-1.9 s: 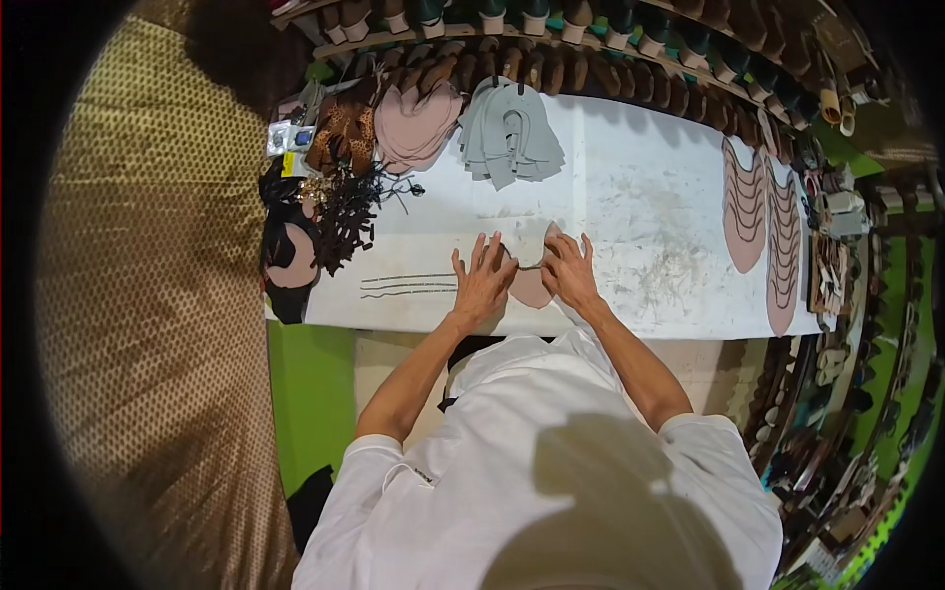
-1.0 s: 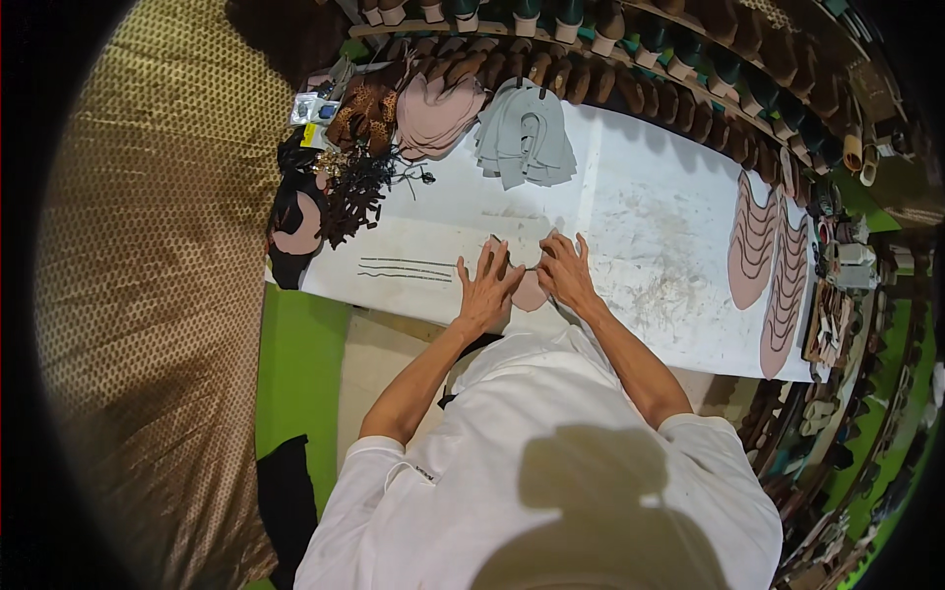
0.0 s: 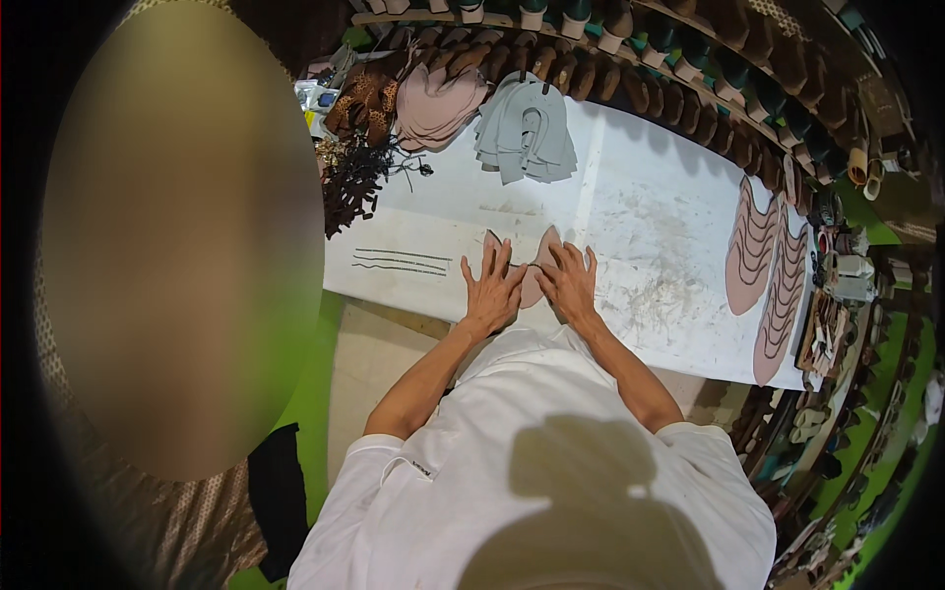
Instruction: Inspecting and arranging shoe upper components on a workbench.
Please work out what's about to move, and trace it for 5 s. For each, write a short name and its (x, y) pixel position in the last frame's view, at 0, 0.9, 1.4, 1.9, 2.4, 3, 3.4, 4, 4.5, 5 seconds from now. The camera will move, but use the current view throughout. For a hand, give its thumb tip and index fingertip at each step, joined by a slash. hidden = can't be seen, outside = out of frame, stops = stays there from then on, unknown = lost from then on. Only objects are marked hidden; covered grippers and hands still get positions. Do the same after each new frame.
right hand: (539, 277)/(546, 269) (547, 262)/(546, 260) (545, 261)/(545, 257) (545, 266)/(549, 259) (549, 263)/(552, 260) (546, 257)/(549, 254) (546, 253)/(545, 252) (546, 253)/(546, 250) (550, 257)/(551, 253) (549, 249)/(553, 246)

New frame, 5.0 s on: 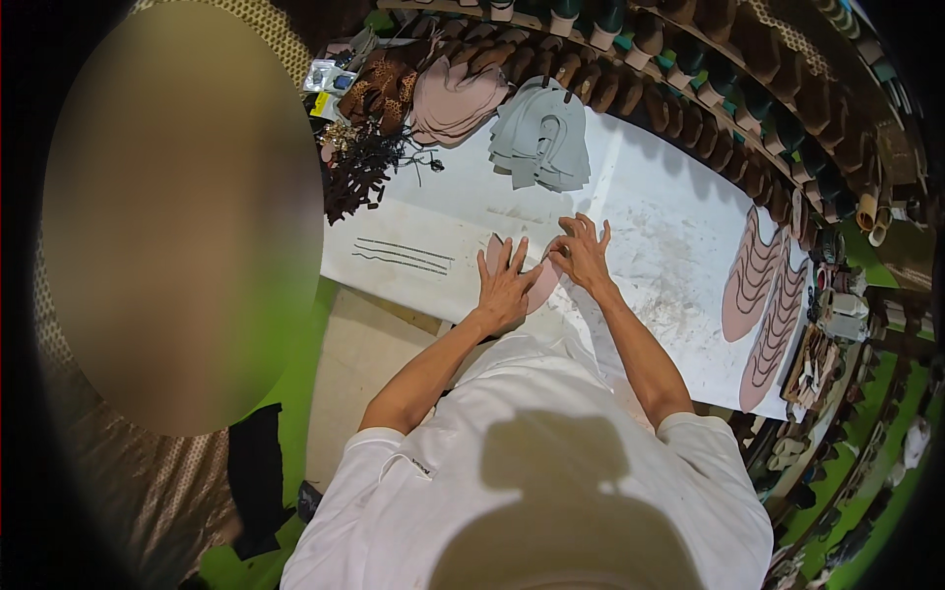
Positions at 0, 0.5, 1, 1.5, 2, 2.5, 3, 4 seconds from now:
thin black trim strip: (536, 267) (535, 266) (536, 263) (537, 262) (540, 256) (543, 252) stops
left hand: (521, 295)/(540, 269) (521, 293)/(540, 269) (519, 292)/(543, 260) (522, 291)/(544, 261) (529, 281)/(546, 253) (530, 280)/(547, 254) (533, 282)/(546, 255) (538, 275)/(552, 249)
right hand: (552, 258)/(557, 254) (551, 254)/(554, 252) (551, 253)/(556, 252) (554, 245)/(561, 244) (553, 247)/(561, 246) (556, 244)/(563, 242) stops

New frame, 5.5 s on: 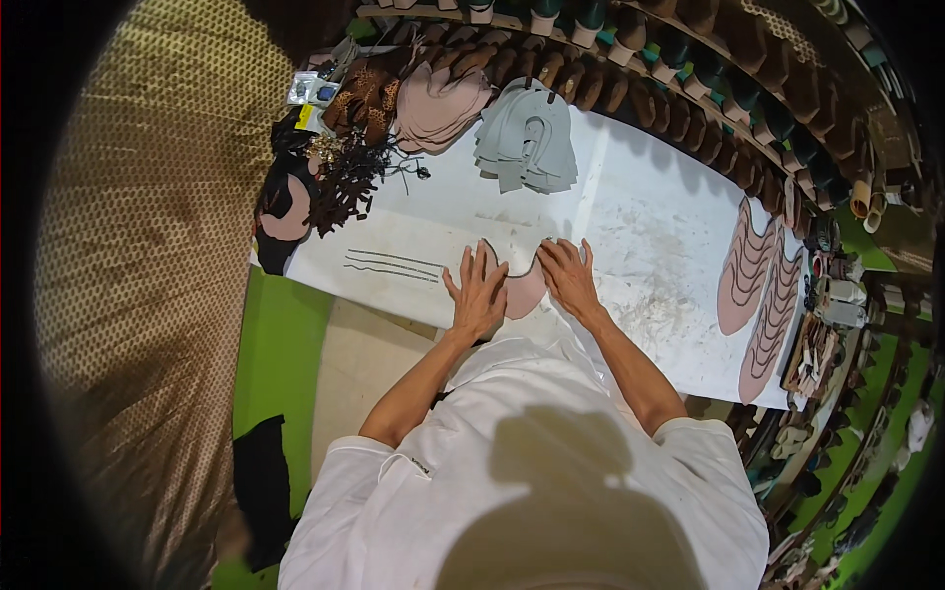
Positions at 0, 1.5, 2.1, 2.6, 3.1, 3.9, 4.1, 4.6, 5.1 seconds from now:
pink shoe upper piece: (520, 296) (515, 297) (519, 293) (544, 321) (634, 400) (717, 359) (723, 344) (724, 335) (724, 331)
thin black trim strip: (518, 276) (513, 275) (516, 273) (540, 305) (633, 385) (721, 344) (727, 329) (728, 318) (727, 316)
left hand: (500, 292)/(506, 267) (490, 284)/(477, 263) (486, 271)/(478, 268) (499, 301)/(491, 294) (589, 369)/(583, 360) (685, 321)/(680, 313) (688, 302)/(681, 295) (689, 293)/(683, 289) (687, 290)/(682, 287)
right hand: (546, 270)/(540, 251) (543, 277)/(555, 264) (552, 266)/(557, 265) (576, 287)/(580, 283) (656, 363)/(657, 358) (731, 341)/(731, 338) (735, 327)/(735, 324) (736, 317)/(735, 316) (735, 316)/(733, 314)

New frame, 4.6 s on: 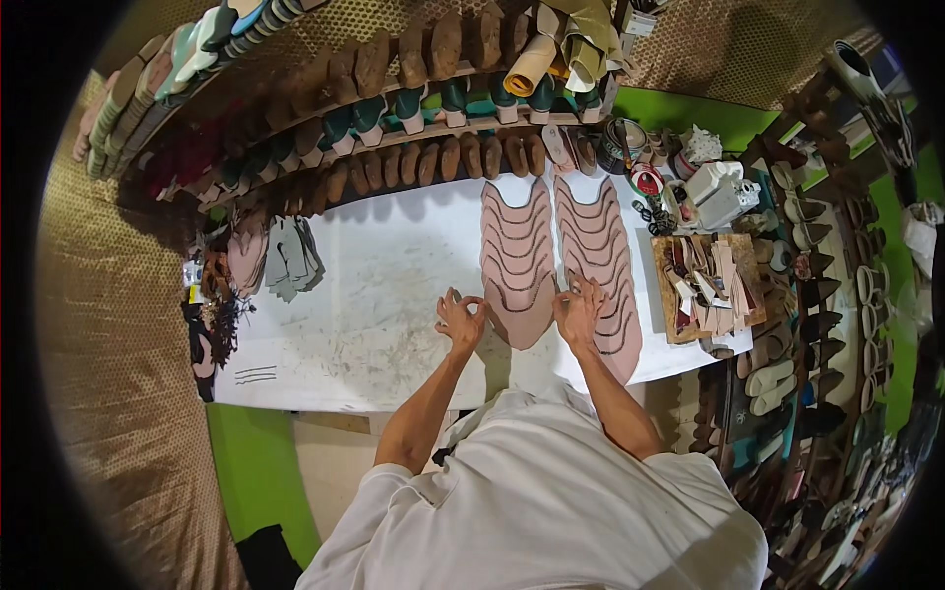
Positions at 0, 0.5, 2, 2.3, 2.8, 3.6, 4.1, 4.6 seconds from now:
left hand: (486, 305)/(482, 305) (486, 303)/(483, 303) (462, 337)/(435, 314) (395, 376)/(366, 358) (304, 416)/(279, 403) (256, 369)/(244, 348) (263, 319)/(257, 298) (270, 295)/(268, 278)
right hand: (554, 302)/(557, 300) (553, 300)/(557, 299) (500, 322)/(506, 303) (421, 352)/(421, 337) (334, 385)/(335, 372) (261, 281)/(266, 275) (259, 272)/(264, 269) (237, 221)/(239, 215)

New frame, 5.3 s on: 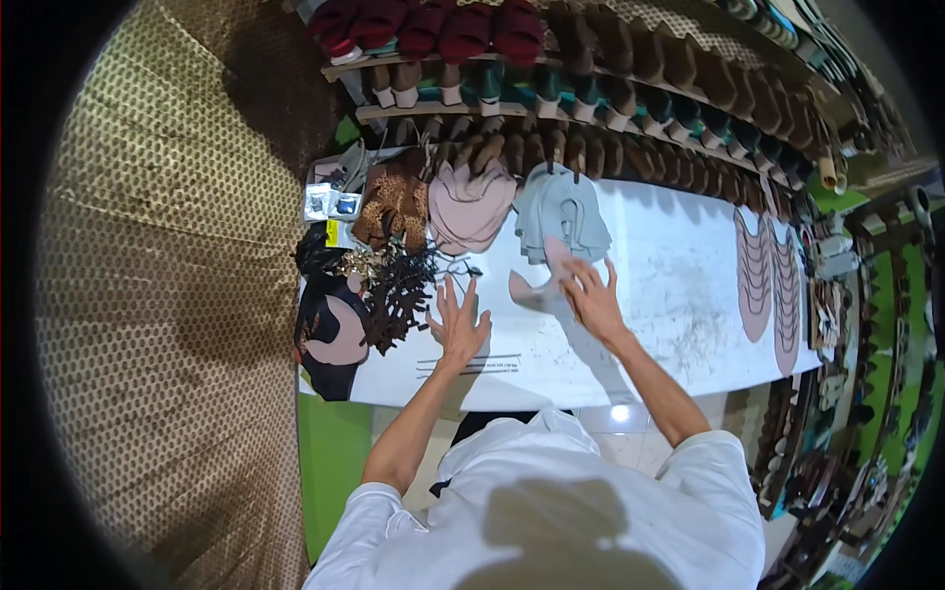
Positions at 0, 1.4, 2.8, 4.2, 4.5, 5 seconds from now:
pink shoe upper piece: (545, 294) (580, 358) (561, 359) stops
thin black trim strip: (481, 357) (500, 360) (579, 353) (576, 346) stops
left hand: (489, 317)/(474, 280) (513, 361)/(513, 351) (515, 348)/(529, 328) (519, 346)/(534, 323) stops
right hand: (567, 292)/(568, 286) (530, 354)/(530, 349) (557, 350)/(557, 347) (545, 332)/(548, 329) (550, 332)/(553, 327) (563, 338)/(566, 339)

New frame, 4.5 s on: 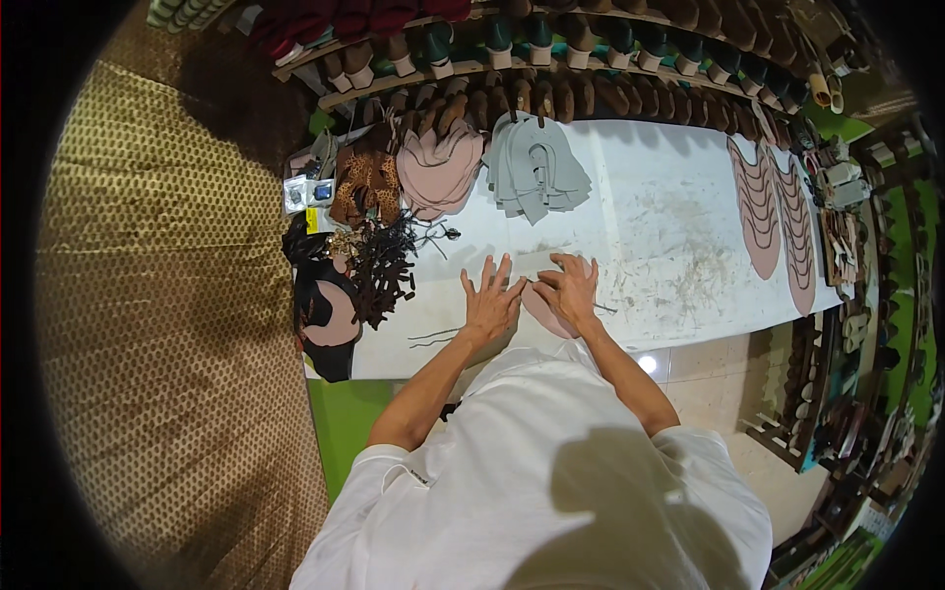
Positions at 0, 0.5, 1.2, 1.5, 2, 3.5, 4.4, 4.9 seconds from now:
right hand: (539, 286)/(542, 280) (554, 290)/(558, 291) (552, 294)/(555, 295) (549, 298)/(552, 298) (549, 298)/(551, 298) (545, 298)/(548, 299) (555, 305)/(558, 302) (556, 308)/(556, 307)

